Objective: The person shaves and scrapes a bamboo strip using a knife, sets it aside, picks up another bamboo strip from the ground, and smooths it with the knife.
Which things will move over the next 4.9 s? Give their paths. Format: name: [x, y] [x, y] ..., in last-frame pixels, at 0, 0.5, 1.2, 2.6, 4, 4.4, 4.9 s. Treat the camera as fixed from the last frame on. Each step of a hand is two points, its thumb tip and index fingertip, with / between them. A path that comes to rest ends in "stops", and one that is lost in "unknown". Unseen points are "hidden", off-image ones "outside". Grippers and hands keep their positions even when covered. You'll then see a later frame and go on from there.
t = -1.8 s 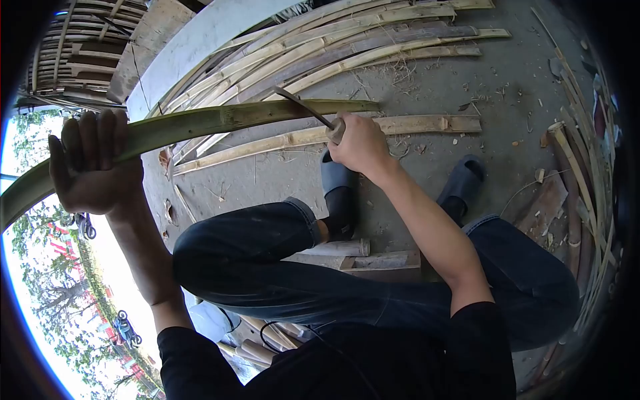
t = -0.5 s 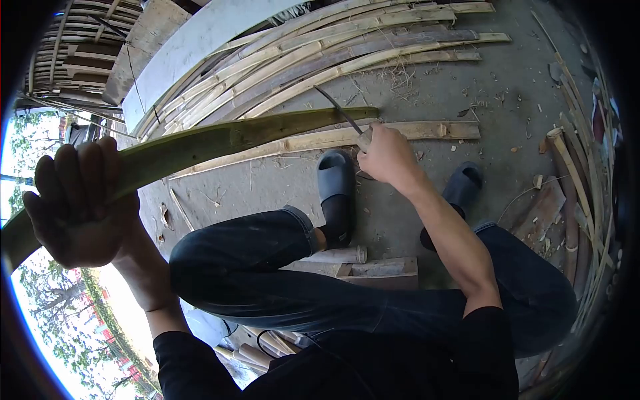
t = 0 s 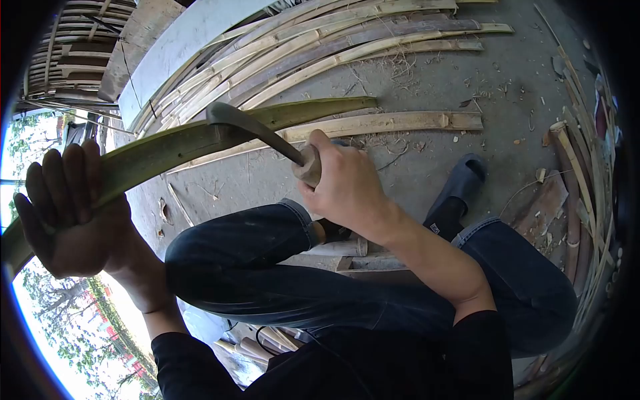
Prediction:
long green bamboo strip: [195, 140] [183, 127] [193, 146] [199, 147] [179, 121] [183, 125] [180, 118]
curved knife with wooden handle: [280, 145] [334, 136] [320, 119] [386, 127] [359, 93] [340, 97] [346, 90]
left hand: [25, 197]/[52, 223] [28, 169]/[51, 196] [23, 209]/[52, 239] [55, 265]/[62, 235] [43, 160]/[57, 169] [40, 173]/[57, 182] [40, 159]/[57, 168]
right hand: [312, 176]/[322, 148] [341, 165]/[351, 145] [338, 155]/[349, 135] [382, 150]/[396, 141] [370, 106]/[392, 101] [308, 130]/[311, 127] [323, 124]/[329, 122]

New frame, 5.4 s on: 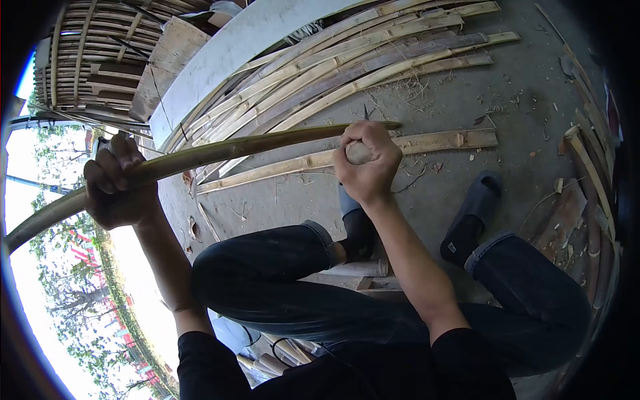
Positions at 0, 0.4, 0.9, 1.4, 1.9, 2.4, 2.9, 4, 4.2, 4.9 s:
long green bamboo strip: [205, 154] [209, 147] [211, 137] [206, 138] [204, 141] [205, 143] [206, 141] [202, 148] [206, 147] [216, 150]
curved knife with wooden handle: [364, 124] [339, 122] [354, 123] [332, 131] [313, 134] [328, 129] [313, 136] [364, 124] [411, 132] [422, 139]
left hand: [87, 189]/[105, 196] [89, 176]/[106, 181] [102, 148]/[113, 151] [115, 145]/[122, 147] [112, 149]/[119, 154] [114, 151]/[122, 158] [112, 148]/[121, 155] [118, 164]/[128, 163] [117, 168]/[126, 162] [117, 155]/[126, 161]
right hand: [335, 150]/[339, 148] [323, 165]/[328, 166] [333, 158]/[339, 158] [324, 177]/[326, 175] [304, 190]/[309, 189] [324, 174]/[327, 173] [307, 193]/[311, 191] [368, 146]/[369, 137] [410, 150]/[418, 136] [417, 147]/[422, 148]

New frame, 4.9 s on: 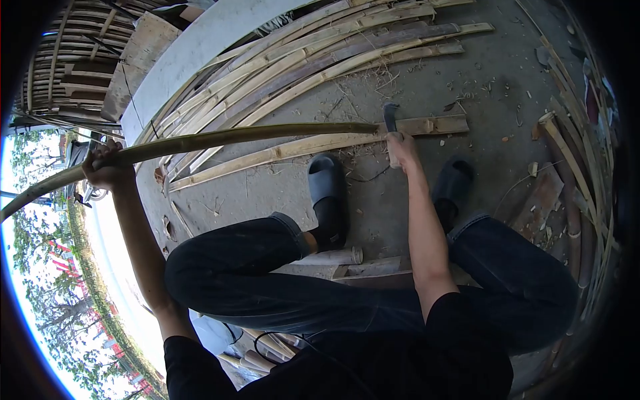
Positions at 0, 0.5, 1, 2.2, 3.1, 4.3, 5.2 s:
long green bamboo strip: [184, 143] [185, 143] [186, 143] [208, 133] [195, 130] [196, 135] [196, 127]
curved knife with wooden handle: [391, 126] [363, 134] [371, 134] [384, 93] [350, 127] [353, 137] [364, 126]
left hand: [88, 153]/[98, 159] [91, 153]/[100, 156] [86, 157]/[95, 161] [56, 154]/[72, 146] [60, 146]/[63, 140] [55, 144]/[63, 137] [57, 166]/[69, 178]
right hand: [386, 134]/[391, 135] [362, 144]/[365, 148] [369, 142]/[376, 139] [375, 119]/[388, 104] [363, 162]/[364, 139] [361, 171]/[366, 146] [361, 150]/[379, 131]

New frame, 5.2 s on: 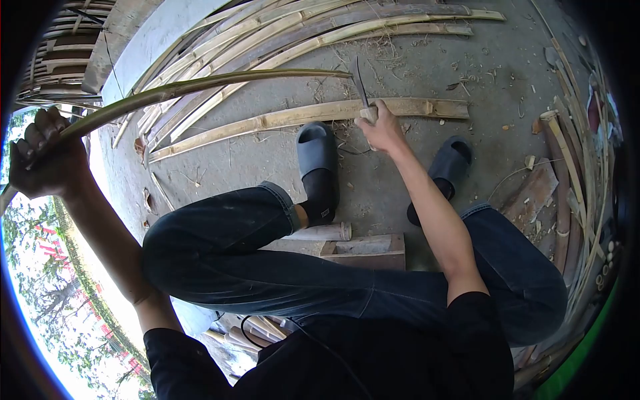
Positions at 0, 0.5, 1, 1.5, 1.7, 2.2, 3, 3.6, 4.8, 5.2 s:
long green bamboo strip: [175, 89] [167, 88] [175, 80] [166, 102] [155, 95] [159, 91] [170, 87] [168, 88] [168, 93] [176, 91]
curved knife with wooden handle: [363, 96] [348, 87] [367, 94] [356, 93] [344, 105] [357, 111] [337, 97] [357, 94] [356, 102] [359, 96]
right hand: [359, 121]/[379, 102] [347, 101]/[364, 83] [365, 109]/[379, 97] [353, 114]/[369, 99] [345, 127]/[363, 109] [355, 122]/[368, 111] [334, 111]/[349, 99] [348, 113]/[364, 101] [352, 122]/[369, 110] [350, 116]/[368, 104]

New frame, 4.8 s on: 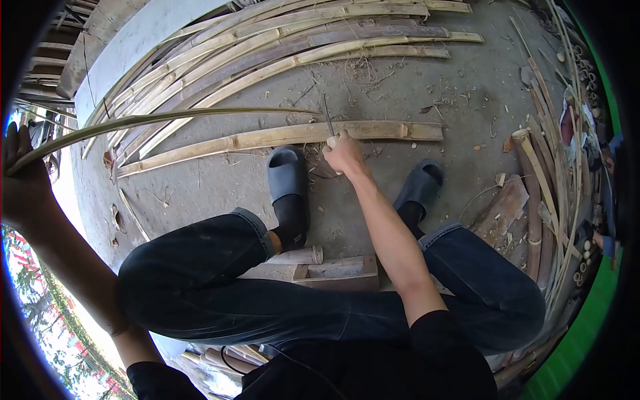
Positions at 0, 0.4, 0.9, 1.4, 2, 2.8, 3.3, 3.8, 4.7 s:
long green bamboo strip: [140, 120] [148, 119] [142, 123] [142, 122] [142, 124] [144, 121] [153, 120] [170, 123] [126, 129]
curved knife with wooden handle: [330, 127] [334, 121] [323, 123] [317, 126] [312, 130] [315, 133] [318, 137] [305, 138] [383, 86]
right hand: [325, 147]/[342, 135] [324, 143]/[343, 130] [315, 146]/[331, 134] [310, 152]/[329, 137] [307, 157]/[326, 141] [310, 158]/[328, 142] [313, 158]/[333, 141] [297, 164]/[317, 145] [321, 126]/[352, 87]

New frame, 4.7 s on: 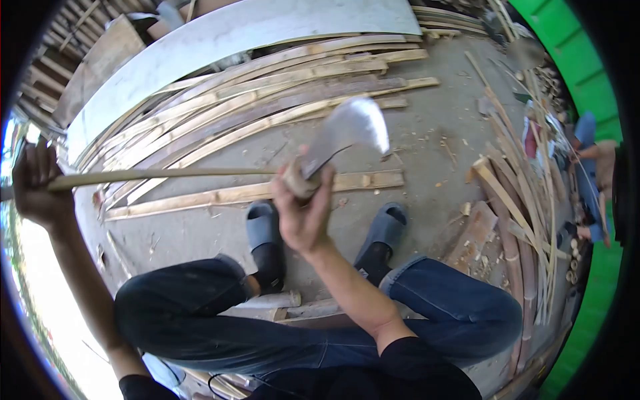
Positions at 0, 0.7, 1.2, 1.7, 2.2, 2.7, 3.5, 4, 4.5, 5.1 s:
long green bamboo strip: [135, 175] [136, 173] [137, 163] [136, 158] [135, 166] [133, 169] [144, 175] [134, 171] stops
curved knife with wooden handle: [325, 148] [298, 177] [307, 167] [383, 53] [300, 122] [287, 183] [307, 167] [287, 168] [296, 170] [283, 183]
left hand: [24, 154]/[31, 175] [25, 150]/[27, 180] [29, 131]/[28, 164] [30, 121]/[34, 150] [24, 129]/[27, 168] [25, 139]/[27, 173] [18, 157]/[22, 189] [26, 147]/[27, 177] unknown
right hand: [281, 182]/[302, 151] [291, 198]/[308, 183] [302, 190]/[316, 184] [371, 68]/[381, 69] [298, 152]/[308, 148] [288, 192]/[299, 186] [299, 189]/[308, 187] [280, 193]/[295, 184] [289, 193]/[302, 186] [282, 206]/[300, 193]

